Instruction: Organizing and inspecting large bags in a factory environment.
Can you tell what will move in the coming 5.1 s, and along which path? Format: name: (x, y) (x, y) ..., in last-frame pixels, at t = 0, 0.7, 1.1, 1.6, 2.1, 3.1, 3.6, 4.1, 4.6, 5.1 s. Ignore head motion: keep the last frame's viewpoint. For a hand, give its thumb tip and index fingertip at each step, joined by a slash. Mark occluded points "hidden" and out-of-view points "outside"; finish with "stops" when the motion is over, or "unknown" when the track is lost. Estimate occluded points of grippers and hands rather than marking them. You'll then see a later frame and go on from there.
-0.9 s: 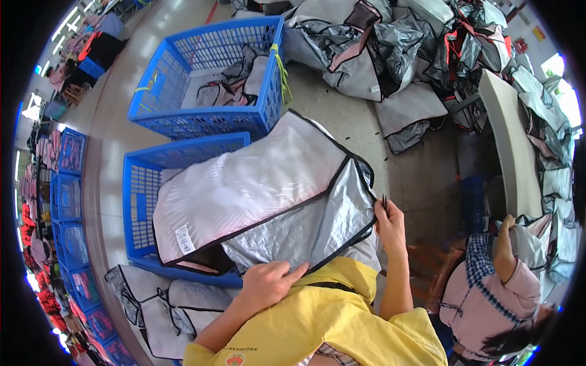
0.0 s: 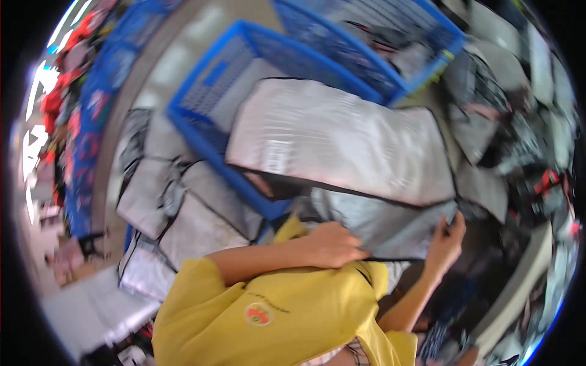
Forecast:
pale pink and silver bag with black trim: (343, 165) (347, 166) (347, 156) (343, 153) (345, 154) (361, 135) (358, 142) (356, 144) (357, 142) (356, 138)
left hand: (347, 258)/(362, 255) (341, 255)/(362, 249) (354, 253)/(365, 251) (354, 248)/(359, 246) (351, 248)/(362, 242) (298, 121)/(282, 120) (290, 148)/(287, 152) (288, 148)/(286, 155) (286, 149)/(284, 153) (278, 150)/(270, 148)
right hand: (443, 219)/(455, 215) (433, 222)/(443, 226) (437, 220)/(443, 228) (435, 218)/(439, 230) (433, 220)/(438, 233) (414, 221)/(418, 231) (407, 222)/(409, 232) (406, 221)/(409, 231) (405, 217)/(406, 226) (401, 209)/(400, 221)

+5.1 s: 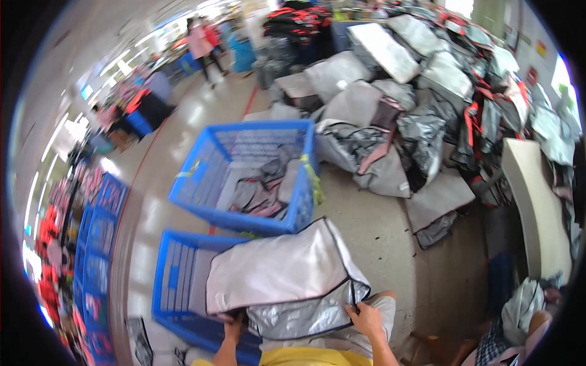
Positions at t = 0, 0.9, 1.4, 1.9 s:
pale pink and silver bag with black trim: (286, 279) (328, 256) (453, 179) hidden
left hand: (242, 315)/(238, 315) (265, 249)/(255, 246) (454, 153)/(445, 159) unknown
right hand: (348, 306)/(359, 312) (386, 280)/(389, 279) (411, 339)/(409, 344) (417, 331)/(409, 335)

